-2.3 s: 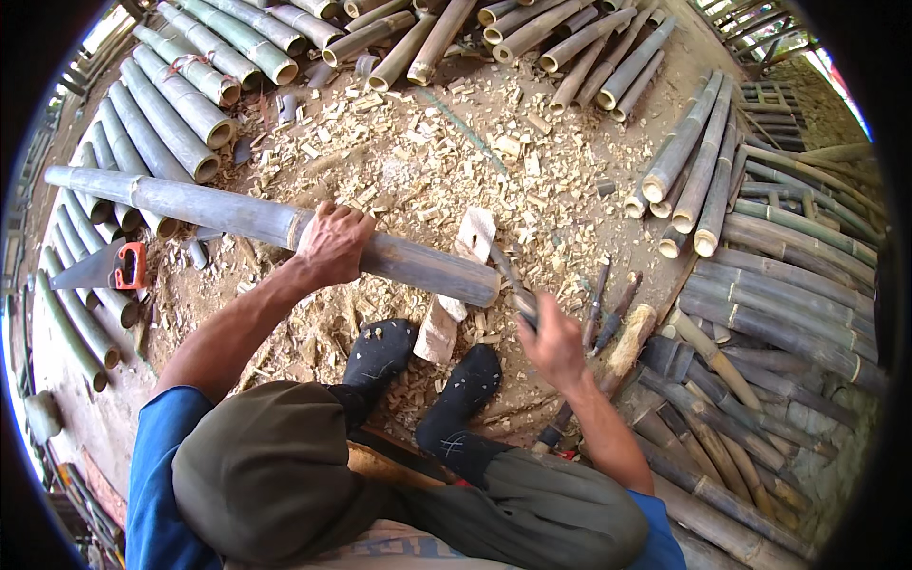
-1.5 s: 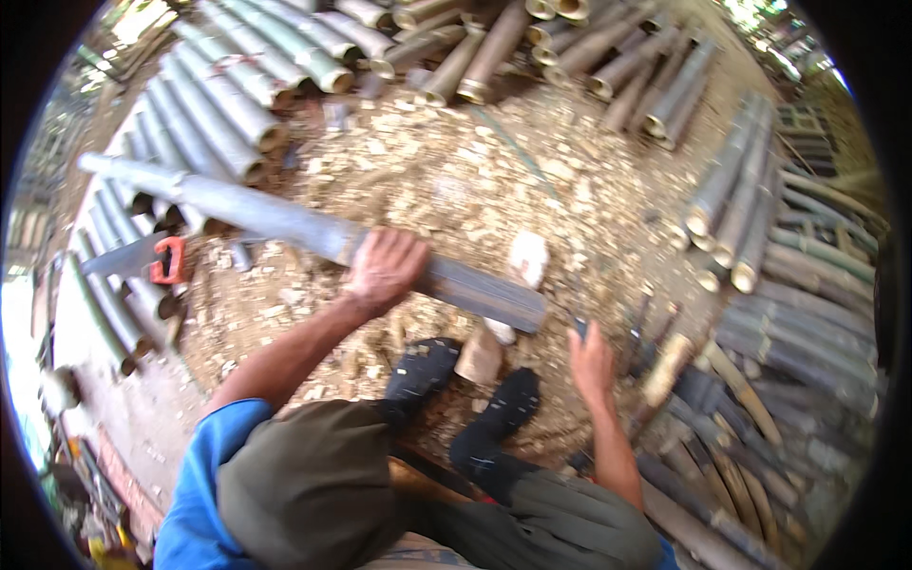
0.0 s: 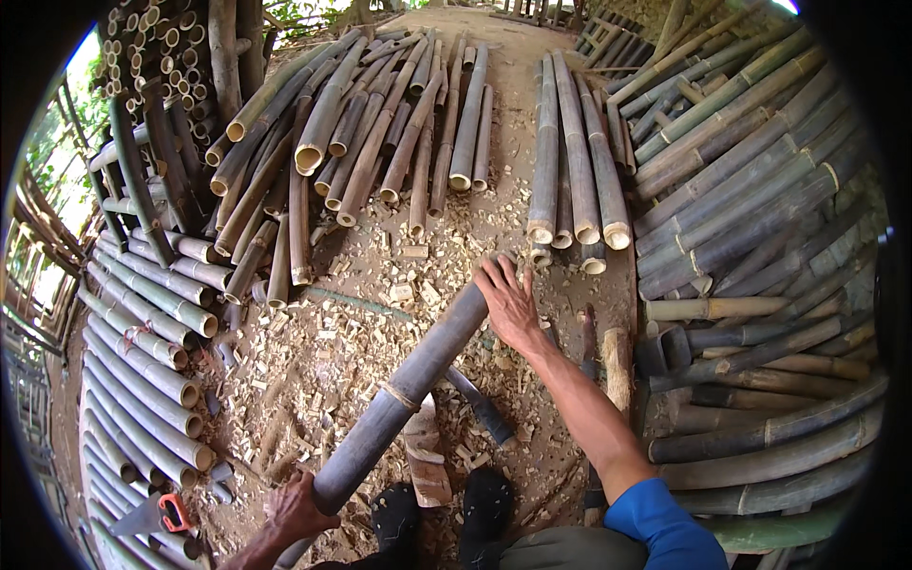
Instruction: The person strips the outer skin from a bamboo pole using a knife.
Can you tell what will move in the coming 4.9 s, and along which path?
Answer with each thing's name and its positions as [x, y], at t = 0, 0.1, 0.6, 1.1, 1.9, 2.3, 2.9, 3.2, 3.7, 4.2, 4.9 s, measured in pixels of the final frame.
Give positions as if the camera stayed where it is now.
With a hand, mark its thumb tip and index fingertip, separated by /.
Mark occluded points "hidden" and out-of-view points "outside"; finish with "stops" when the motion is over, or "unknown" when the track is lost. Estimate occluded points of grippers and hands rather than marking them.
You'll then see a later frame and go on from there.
long grey bamboo pole: [373, 427] [372, 434] [333, 443] [328, 463] stops
large knife with dark handle: [475, 399] [475, 399] [475, 399] [475, 399] [472, 376] [405, 384] [408, 339] [403, 347] [401, 366] [403, 346] [406, 344]
pale wooden block: [425, 447] [425, 447] [411, 423] [367, 401] stops
left hand: [338, 523]/[309, 487] [347, 523]/[316, 490] [330, 487]/[303, 462] [346, 473]/[310, 443] [332, 490]/[298, 463] [323, 506]/[290, 471] [315, 505]/[292, 488] stops
right hand: [495, 298]/[474, 268] [494, 292]/[472, 254] [419, 484]/[438, 422] [435, 424]/[441, 393] [476, 426]/[474, 415] [428, 404]/[428, 407] [420, 361]/[420, 360] [423, 360]/[423, 357] [425, 372]/[424, 371] [427, 359]/[421, 359] [423, 360]/[420, 361]

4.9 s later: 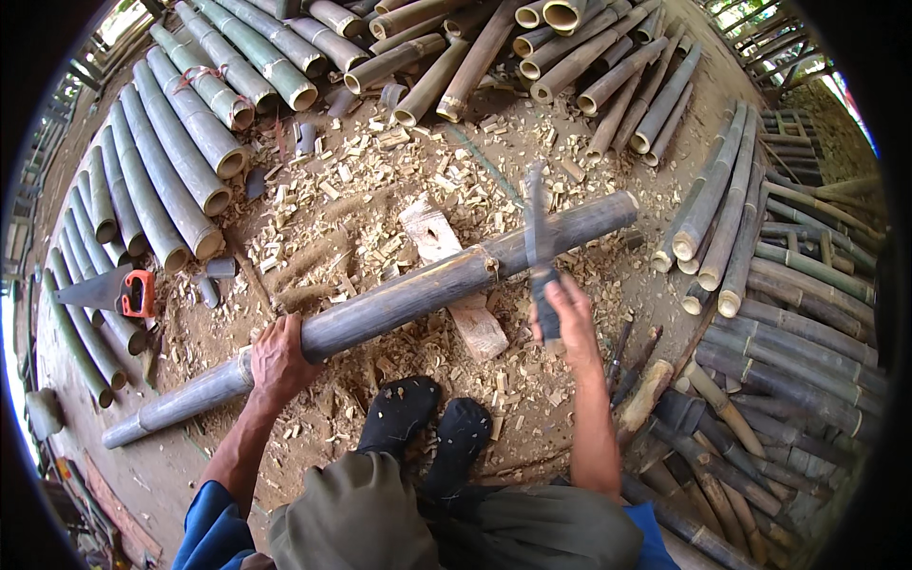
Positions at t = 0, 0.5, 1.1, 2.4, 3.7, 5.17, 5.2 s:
long grey bamboo pole: [356, 319] [360, 322] [362, 312] [368, 315] [379, 309] [403, 299] [407, 296]
large knife with dark handle: [540, 256] [594, 277] [525, 257] [572, 262] [567, 276] [489, 235] [516, 241]
left hand: [319, 356]/[302, 325] [331, 353]/[317, 321] [367, 331]/[353, 300] [367, 336]/[352, 299] [377, 342]/[365, 295] [413, 320]/[393, 291] [415, 320]/[395, 291]
right hand: [551, 285]/[538, 280] [564, 305]/[569, 294] [518, 290]/[532, 296] [586, 270]/[567, 274] [557, 281]/[572, 275] [524, 273]/[537, 265] [532, 270]/[545, 264]

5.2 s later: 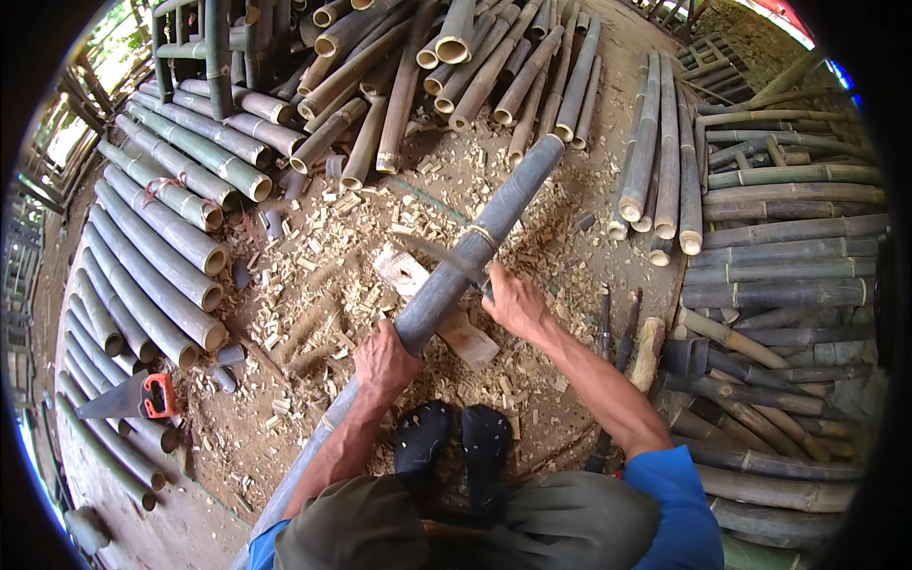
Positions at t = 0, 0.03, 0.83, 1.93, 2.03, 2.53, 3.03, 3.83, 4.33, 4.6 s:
long grey bamboo pole: [399, 339] [402, 336] [412, 331] [410, 330] [414, 327] [409, 334] stops
large knife with dark handle: [456, 262] [481, 260] [506, 252] [502, 254] [467, 269] [464, 276] [462, 281] [466, 268] [461, 269] [465, 275]
right hand: [496, 285]/[506, 274] [503, 281]/[513, 272] [514, 271]/[524, 265] [505, 276]/[515, 271] [500, 279]/[511, 267] [504, 284]/[515, 277] [508, 289]/[519, 283] [509, 276]/[517, 272] [507, 276]/[517, 267] [501, 283]/[513, 276]

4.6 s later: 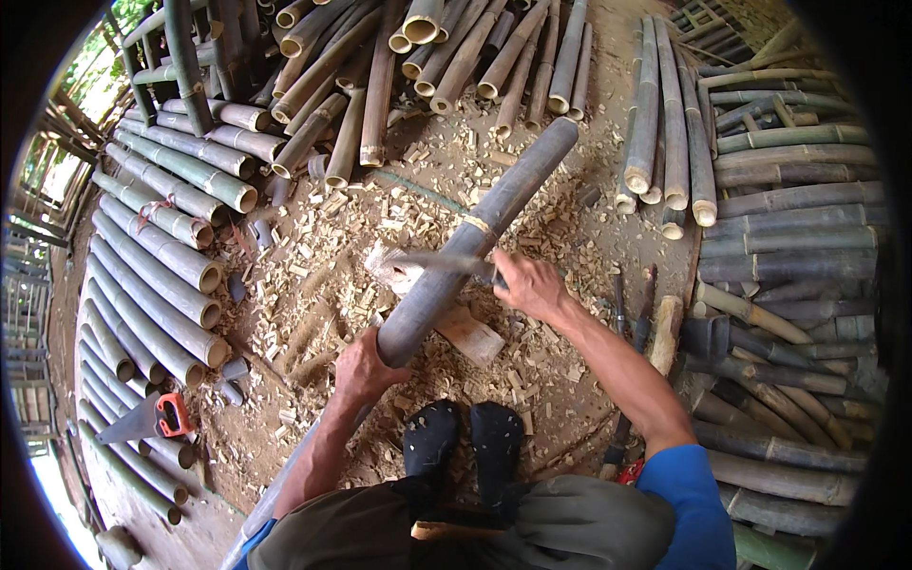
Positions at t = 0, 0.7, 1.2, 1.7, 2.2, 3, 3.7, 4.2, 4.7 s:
long grey bamboo pole: [402, 336] [398, 337] [422, 300] [446, 266] [434, 288] [440, 288] [433, 296] [423, 315] [424, 318]
large knife with dark handle: [459, 265] [530, 266] [459, 318] [469, 311] [479, 322] [455, 268] [484, 268] [523, 223] [554, 212]
left hand: [406, 370]/[382, 337] [361, 417]/[332, 355] [346, 442]/[324, 409] [405, 359]/[384, 329] [380, 390]/[352, 360] [394, 370]/[369, 342] [406, 366]/[378, 328] [411, 361]/[386, 335] [416, 354]/[395, 324]
right hand: [497, 270]/[510, 261] [509, 274]/[530, 269] [464, 356]/[488, 332] [466, 359]/[491, 333] [472, 363]/[494, 342] [495, 286]/[503, 287] [491, 277]/[505, 279] [517, 253]/[528, 259] [530, 243]/[538, 247]

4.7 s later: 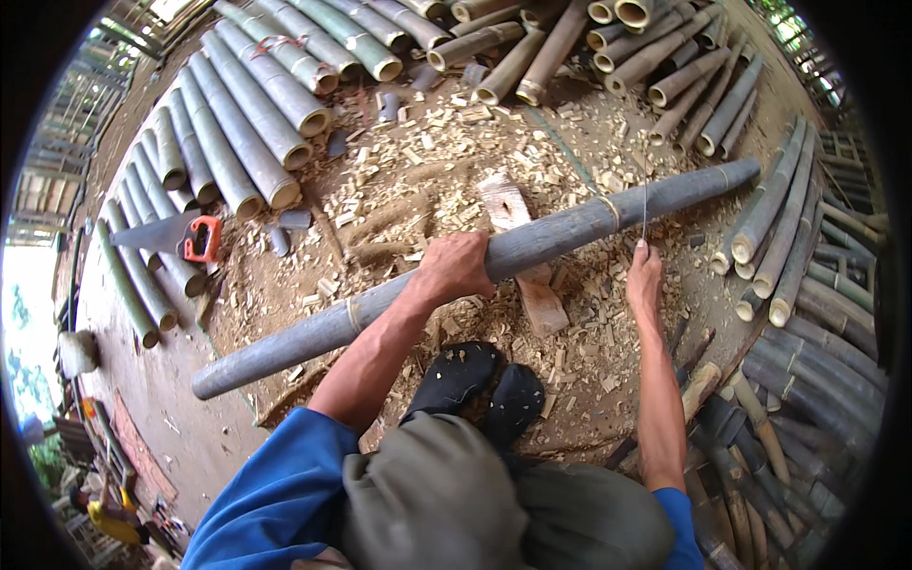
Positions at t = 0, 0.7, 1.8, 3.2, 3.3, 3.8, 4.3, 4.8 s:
long grey bamboo pole: [492, 259] [484, 257] [492, 247] [507, 241] [516, 240] stops
large knife with dark handle: [644, 221] [603, 221] [580, 220] [580, 235] [619, 217] [605, 210] [585, 218] [589, 217]
left hand: [470, 289]/[460, 253] [469, 286]/[459, 250] [467, 288]/[454, 249] [482, 276]/[482, 232] [477, 273]/[478, 231] [484, 274]/[488, 231] [484, 274]/[497, 226] [486, 275]/[498, 223]
right hand: [612, 237]/[616, 245] [608, 241]/[608, 251] [593, 238]/[598, 255] [597, 236]/[598, 249] [600, 234]/[598, 251] [602, 238]/[603, 251] [587, 245]/[593, 254] [594, 240]/[598, 253]

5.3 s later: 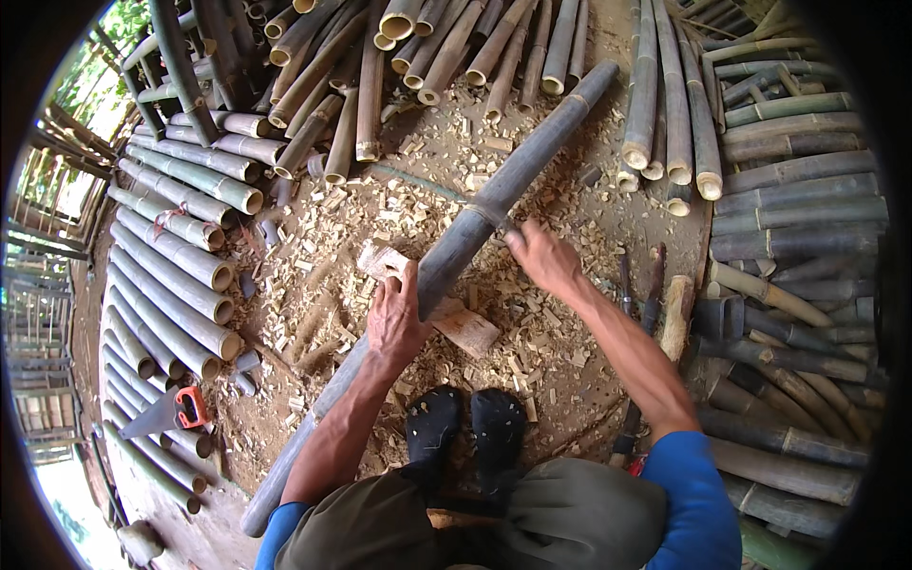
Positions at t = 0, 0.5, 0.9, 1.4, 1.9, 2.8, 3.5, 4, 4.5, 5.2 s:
long grey bamboo pole: [439, 271] [432, 270] [436, 268] [452, 252] [467, 245] [460, 244] [459, 239] [470, 237] [481, 233] [466, 237]
large knife with dark handle: [499, 219] [491, 222] [551, 220] [561, 305] [530, 263] [457, 259] [467, 258] [486, 244] [496, 245] [448, 286]
left hand: [424, 320]/[410, 272] [432, 317]/[413, 271] [377, 370]/[341, 304] [343, 443]/[319, 415] [436, 334]/[408, 305] [396, 354]/[380, 316] [402, 359]/[372, 312] [396, 364]/[378, 340] stops
right hand: [509, 237]/[523, 243] [502, 242]/[516, 250] [557, 228]/[552, 258] [567, 318]/[561, 337] [539, 276]/[533, 302] [474, 292]/[491, 293] [486, 271]/[503, 277] [484, 260]/[503, 272] [482, 272]/[496, 282] [468, 292]/[488, 291]

